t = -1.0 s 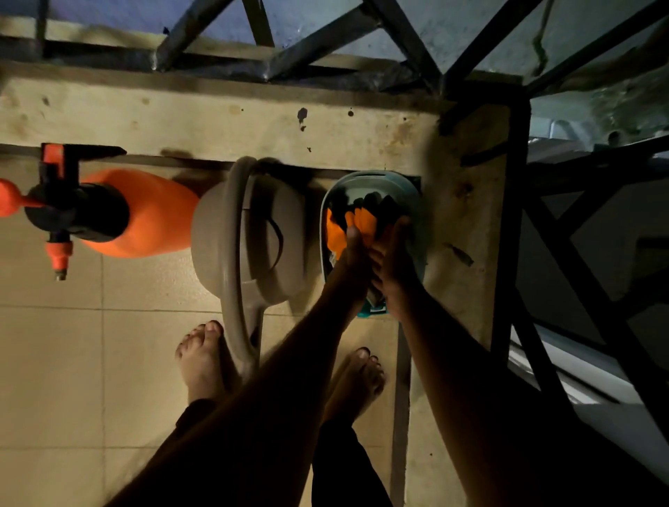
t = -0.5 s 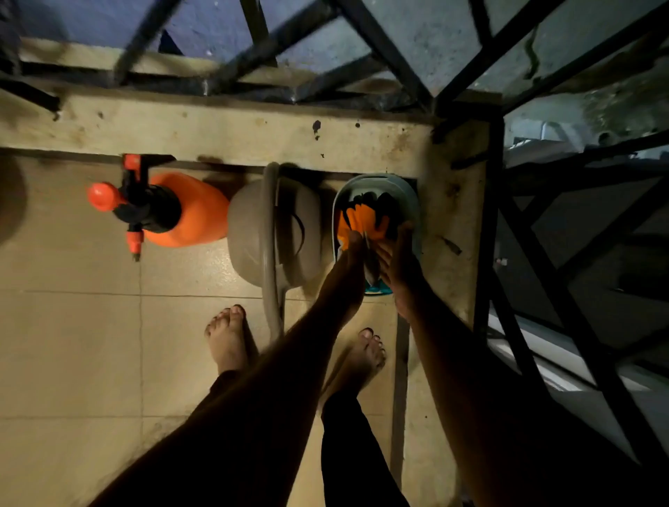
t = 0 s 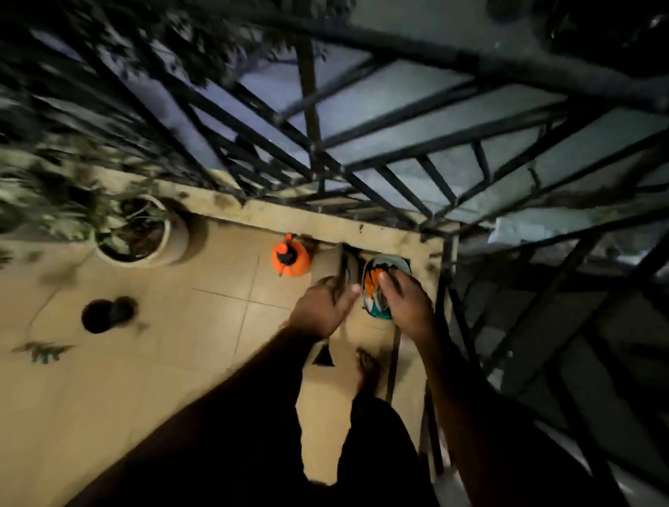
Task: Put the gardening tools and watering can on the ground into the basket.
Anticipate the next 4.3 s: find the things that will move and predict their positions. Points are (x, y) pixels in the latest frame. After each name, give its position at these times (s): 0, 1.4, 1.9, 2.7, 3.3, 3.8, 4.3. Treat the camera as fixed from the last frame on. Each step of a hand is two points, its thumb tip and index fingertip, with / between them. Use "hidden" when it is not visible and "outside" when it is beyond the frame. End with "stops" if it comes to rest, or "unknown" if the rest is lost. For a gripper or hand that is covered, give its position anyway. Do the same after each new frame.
left hand: (350, 287)/(338, 288) outside outside outside outside outside outside
right hand: (381, 276)/(385, 276) outside outside outside outside outside unknown

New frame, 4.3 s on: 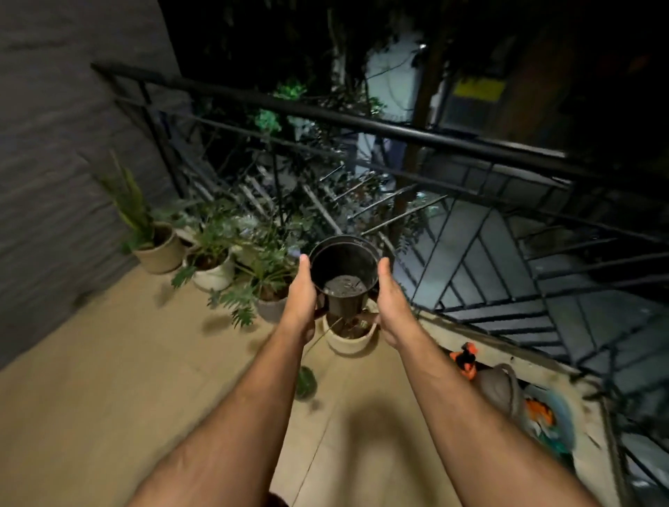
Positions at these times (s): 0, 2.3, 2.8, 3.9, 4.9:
small black plastic pot: (344, 274) (421, 357) stops
small black plastic pot: (304, 383) (304, 383) (304, 383) (301, 380) (376, 363)
left hand: (307, 255)/(333, 264) (415, 341)/(416, 344) (406, 335)/(405, 345) (294, 376)/(281, 390) (363, 354)/(369, 357)
right hand: (382, 251)/(371, 262) (427, 354)/(429, 358) (427, 349)/(428, 365) (313, 369)/(311, 371) unknown

